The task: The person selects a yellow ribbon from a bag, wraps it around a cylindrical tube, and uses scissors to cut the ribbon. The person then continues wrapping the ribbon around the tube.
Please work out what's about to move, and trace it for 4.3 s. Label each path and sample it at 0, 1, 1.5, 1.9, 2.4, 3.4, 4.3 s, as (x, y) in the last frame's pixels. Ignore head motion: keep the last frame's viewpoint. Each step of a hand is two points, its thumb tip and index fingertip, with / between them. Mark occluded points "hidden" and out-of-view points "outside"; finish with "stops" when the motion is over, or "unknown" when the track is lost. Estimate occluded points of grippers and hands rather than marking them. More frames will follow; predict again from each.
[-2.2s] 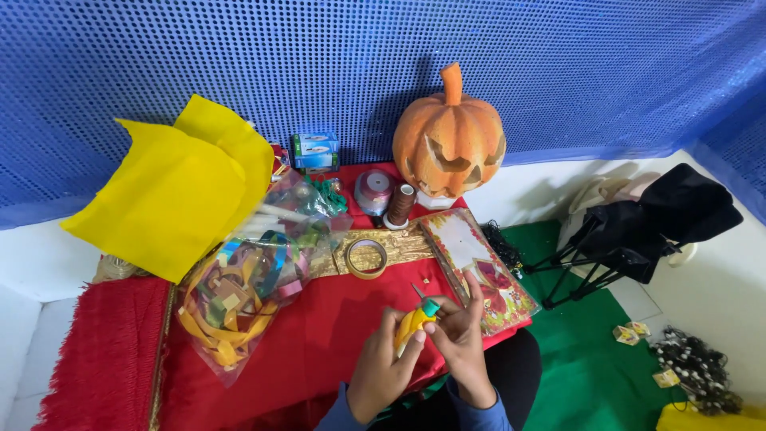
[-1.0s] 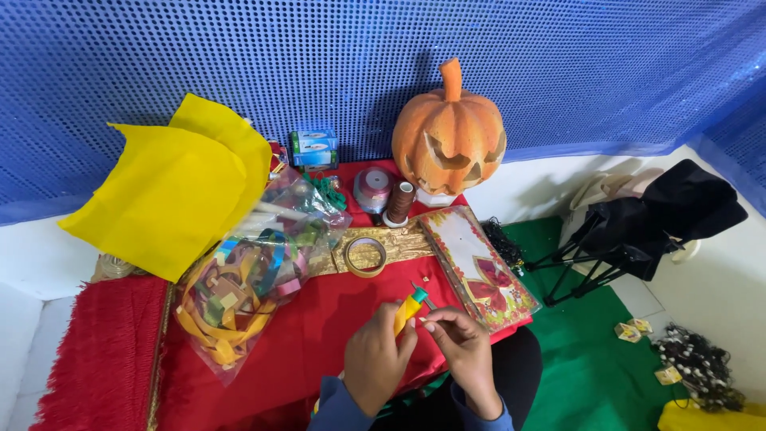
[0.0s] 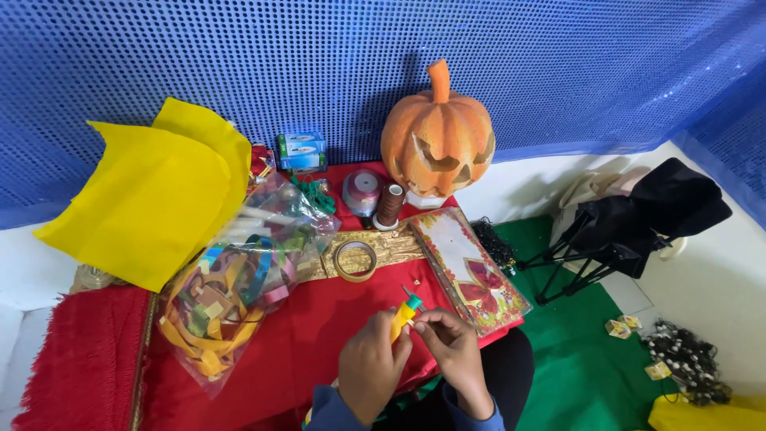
green tube with pale yellow wrapping: (396, 327) (396, 330) (399, 331) (396, 332) (393, 333) (378, 342) (410, 340)
yellow ribbon: (405, 316) (405, 317) (406, 318) (405, 318) (400, 322) (375, 305) (392, 312)
left hand: (406, 330)/(396, 318) (406, 331)/(396, 316) (407, 333)/(396, 315) (407, 334)/(393, 315) (403, 329)/(394, 332) (375, 309)/(375, 307) (385, 320)/(386, 321)
right hand: (416, 324)/(414, 323) (412, 322)/(413, 323) (410, 322)/(413, 323) (408, 322)/(414, 319) (411, 327)/(404, 317) (389, 353)/(393, 327) (405, 354)/(401, 342)

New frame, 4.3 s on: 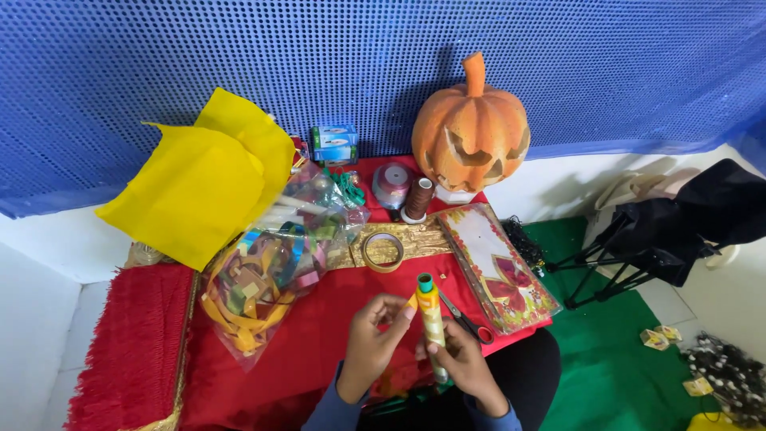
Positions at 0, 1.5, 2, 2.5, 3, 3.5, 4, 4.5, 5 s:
green tube with pale yellow wrapping: (433, 332) (430, 324) (419, 334) (417, 328) (413, 329) (399, 323) stops
yellow ribbon: (418, 302) (412, 309) (416, 313) (425, 320) (423, 322) (406, 310) (419, 315) stops
left hand: (411, 309)/(411, 310) (405, 317)/(409, 295) (408, 309)/(413, 298) (412, 316)/(423, 300) (406, 315)/(412, 321) (416, 322)/(397, 324) (423, 331)/(397, 326) (422, 331)/(397, 332) (419, 331)/(406, 297)
right hand: (428, 344)/(425, 333) (422, 336)/(425, 318) (416, 347)/(415, 327) (420, 339)/(416, 344) (419, 341)/(410, 349) (438, 330)/(431, 309) (437, 318)/(431, 318) stops

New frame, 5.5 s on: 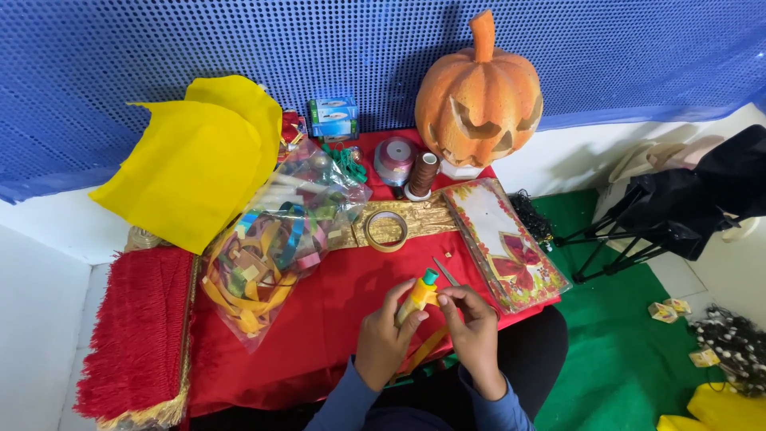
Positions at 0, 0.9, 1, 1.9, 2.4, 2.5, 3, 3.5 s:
green tube with pale yellow wrapping: (407, 309) (407, 309) (408, 309) (404, 347) (402, 350) (402, 351) (404, 346) (417, 336)
left hand: (423, 312)/(411, 284) (424, 309)/(414, 285) (423, 309)/(415, 284) (412, 307)/(417, 300) (403, 305)/(429, 298) (401, 305)/(429, 309) (400, 302)/(440, 307) (405, 300)/(430, 359)

